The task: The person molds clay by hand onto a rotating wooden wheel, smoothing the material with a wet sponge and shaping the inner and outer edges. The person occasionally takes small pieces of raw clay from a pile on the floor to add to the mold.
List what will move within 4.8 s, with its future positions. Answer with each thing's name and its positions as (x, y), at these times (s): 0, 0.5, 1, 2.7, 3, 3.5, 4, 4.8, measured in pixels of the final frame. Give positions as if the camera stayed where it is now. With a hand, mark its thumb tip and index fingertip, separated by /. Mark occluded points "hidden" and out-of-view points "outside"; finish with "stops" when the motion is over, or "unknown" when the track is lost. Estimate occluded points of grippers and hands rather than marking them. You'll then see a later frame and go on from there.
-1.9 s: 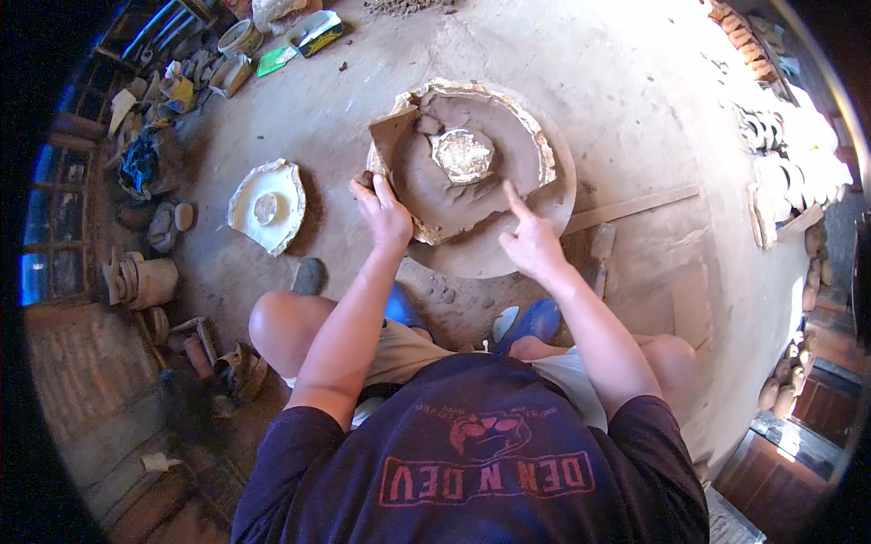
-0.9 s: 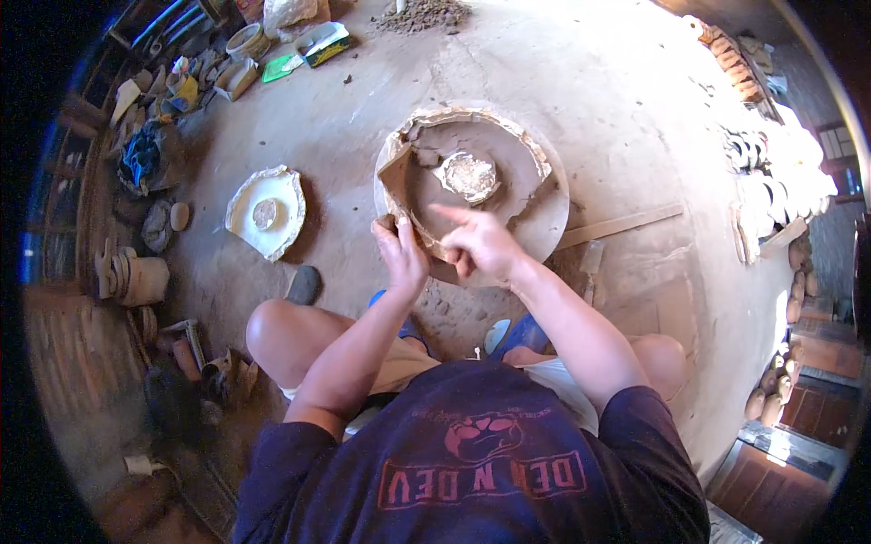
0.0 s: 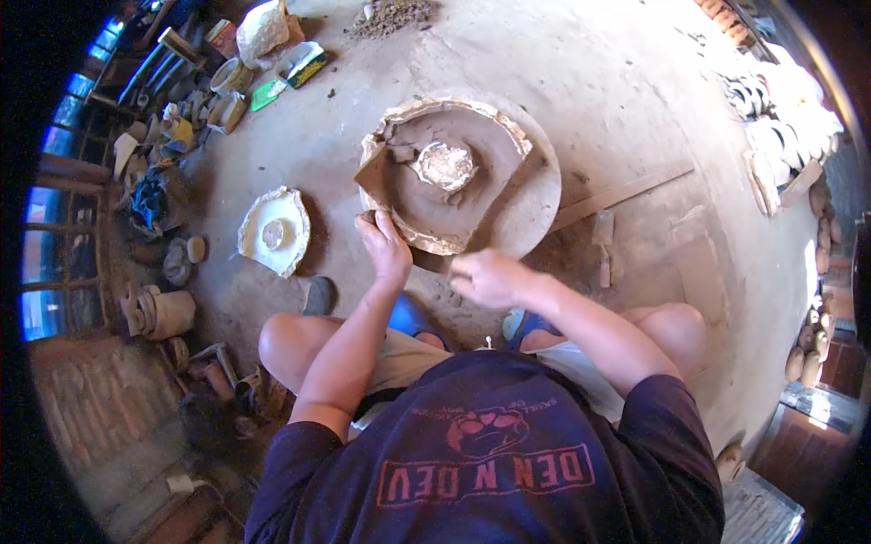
large clay-lined plaster mold: (444, 173) (440, 173) (452, 176) (472, 179) (472, 179) (476, 184) (469, 186) (454, 188)
light blue half-moon scraper: (512, 324) (512, 324) (512, 324) (512, 324) (512, 324) (512, 324) (494, 272) (446, 153)
lump of brown clay: (367, 219) (460, 255) (466, 222) (491, 256) (478, 241) (390, 194) (373, 219) (372, 228)
left hand: (377, 212)/(373, 214) (455, 236)/(458, 251) (395, 155)/(349, 151) (496, 247)/(499, 265) (461, 225)/(464, 239) (400, 181)/(381, 179) (370, 213)/(362, 214) (376, 221)/(370, 212)
right hand: (456, 282)/(463, 279) (464, 268)/(468, 255) (460, 226)/(464, 218) (497, 266)/(495, 244) (516, 259)/(521, 230) (571, 250)/(573, 249) (508, 318)/(505, 315) (453, 147)/(451, 143)

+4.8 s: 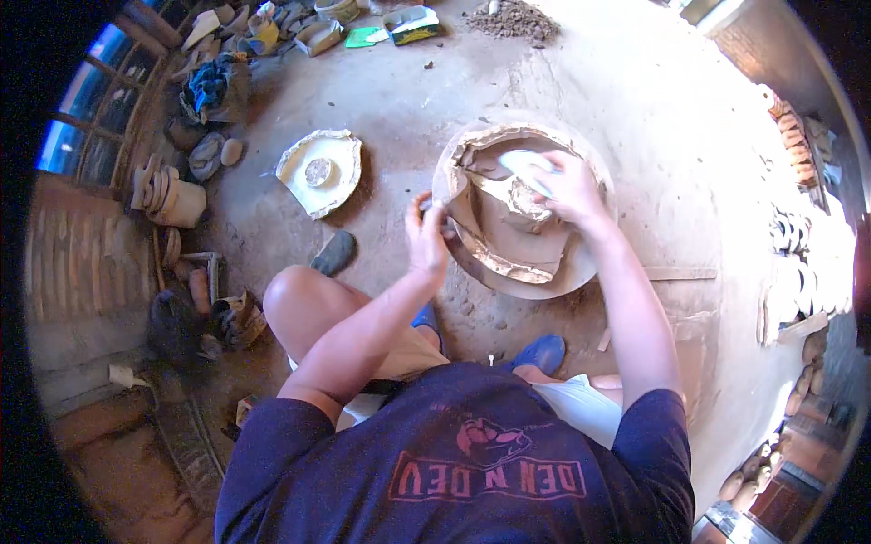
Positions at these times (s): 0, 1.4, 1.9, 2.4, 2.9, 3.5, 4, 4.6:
large clay-lined plaster mold: (517, 204) (522, 184) (534, 191) (526, 184) (526, 180) (526, 182) stops
light blue half-moon scraper: (527, 170) (530, 325) stops
lump of brown clay: (427, 208) (531, 267) (538, 221) (491, 195) (501, 232) (583, 233) (566, 257) (562, 289)
left hand: (435, 203)/(430, 192) (527, 225)/(553, 234) (467, 196)/(449, 180) (450, 178)/(452, 168) (447, 159)/(453, 152) (475, 157)/(477, 160) (567, 237)/(565, 255) (570, 276)/(554, 293)
right hand: (536, 168)/(533, 163) (520, 281)/(532, 230) (531, 197)/(524, 199) (473, 178)/(476, 183) (488, 236)/(482, 215) (588, 193)/(574, 224) (556, 269)/(572, 232) (551, 299)/(570, 284)

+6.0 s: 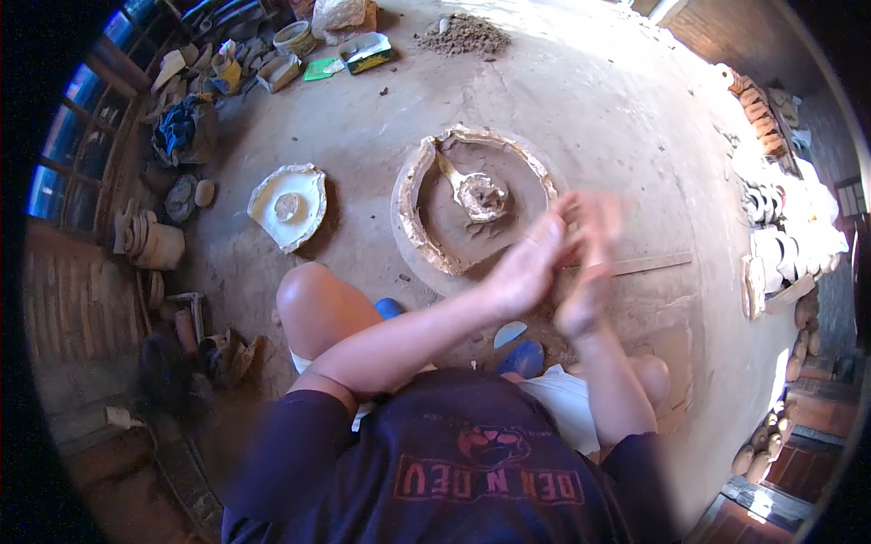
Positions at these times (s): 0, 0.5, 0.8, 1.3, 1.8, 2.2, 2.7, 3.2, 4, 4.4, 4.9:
lump of brown clay: (572, 245) (536, 248) (516, 250) (485, 254) (474, 238) (468, 218) (457, 187) (442, 210) (444, 233) hidden hidden
left hand: (541, 217)/(553, 192) (517, 262)/(522, 182) (487, 254)/(507, 189) (481, 232)/(494, 187) (465, 216)/(466, 175) (452, 201)/(434, 160) (413, 205)/(417, 195) (421, 228)/(415, 209) (414, 216)/(413, 198) (412, 205)/(415, 190) (406, 194)/(414, 182)
right hand: (569, 303)/(580, 212) (576, 254)/(543, 196) (556, 262)/(535, 199) (546, 234)/(503, 202) (513, 214)/(490, 194) (482, 198)/(467, 183) (451, 190)/(456, 177) (438, 211)/(442, 214) (441, 238)/(447, 236) stops

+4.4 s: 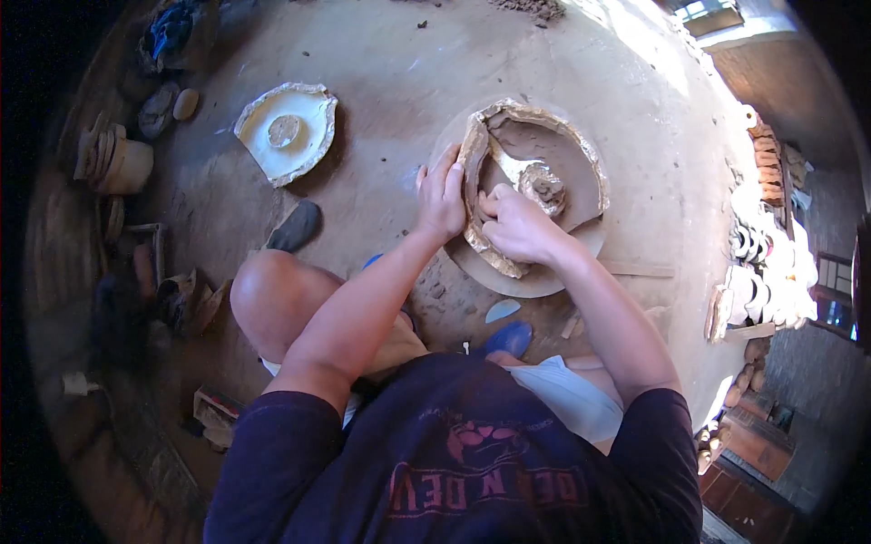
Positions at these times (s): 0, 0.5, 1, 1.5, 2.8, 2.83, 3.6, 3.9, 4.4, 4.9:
lump of brown clay: hidden hidden hidden hidden hidden hidden (491, 251) (534, 195) (490, 248) (429, 194)
left hand: (453, 167)/(453, 148) (447, 152)/(454, 139) (452, 144)/(458, 134) (449, 141)/(455, 131) (449, 176)/(447, 155) (447, 182)/(445, 158) (464, 233)/(453, 202) (461, 215)/(443, 188) (504, 219)/(501, 251) (441, 196)/(432, 193)
right hand: (485, 220)/(487, 219) (485, 222)/(482, 213) (497, 231)/(483, 219) (494, 243)/(491, 235) (528, 289)/(519, 250) (525, 287)/(516, 249) (476, 230)/(477, 223) (528, 182)/(517, 176) (500, 250)/(506, 244) (504, 199)/(505, 185)

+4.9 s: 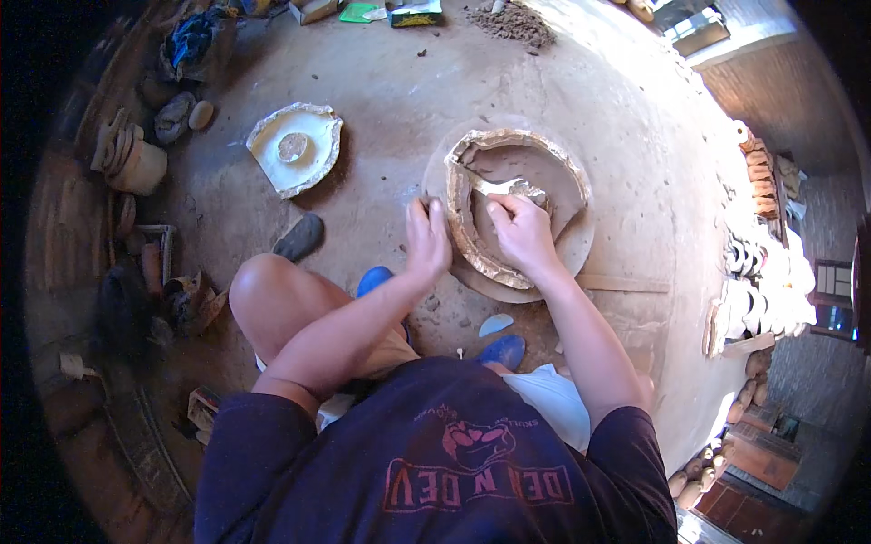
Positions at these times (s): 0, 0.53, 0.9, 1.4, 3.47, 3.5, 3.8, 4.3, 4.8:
large clay-lined plaster mold: (517, 205) (513, 201) (520, 195) (521, 193) (519, 193) (520, 192) (510, 190) stops
light blue half-moon scraper: (495, 324) (495, 324) (495, 324) (495, 324) (501, 327) (508, 327) (589, 287) (516, 223) (505, 191)
lump of brown clay: (426, 204) (438, 206) (437, 182) (436, 155) (430, 168) (430, 166) (425, 167) (468, 192) (420, 198)
left hand: (437, 205)/(429, 204) (453, 215)/(434, 199) (445, 191)/(439, 180) (442, 161)/(440, 155) (456, 170)/(436, 166) (457, 171)/(438, 166) (449, 168)/(427, 168) (475, 187)/(469, 191) (426, 192)/(416, 192)
right hand: (492, 207)/(494, 195) (473, 212)/(477, 213) (482, 245)/(481, 229) (519, 290)/(498, 243) (509, 318)/(518, 317) (515, 321)/(522, 318) (607, 250)/(601, 254) (510, 210)/(515, 196) (506, 166)/(504, 153)

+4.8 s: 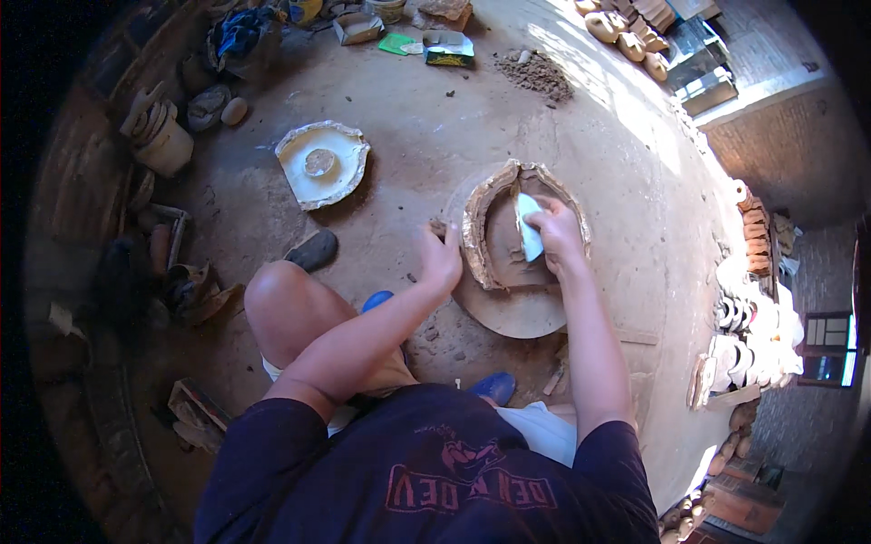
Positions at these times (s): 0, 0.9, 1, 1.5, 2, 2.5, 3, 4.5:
light blue half-moon scraper: (528, 226) (506, 190) (501, 192) (491, 231) (519, 263) (505, 334) (505, 334) (458, 371)
lump of brown clay: (438, 228) (446, 214) (445, 213) (442, 205) (481, 246) (447, 214) (449, 202) (456, 191)
left hand: (446, 223)/(434, 222) (459, 215)/(443, 206) (459, 214)/(444, 206) (458, 207)/(444, 199) (498, 243)/(484, 234) (463, 209)/(443, 209) (467, 204)/(449, 199) (477, 191)/(444, 178)
right hand: (522, 207)/(520, 195) (503, 193)/(497, 181) (499, 197)/(491, 187) (487, 238)/(477, 228) (507, 260)/(507, 244) (503, 238)/(497, 226) (485, 243)/(485, 244) (461, 374)/(456, 369)

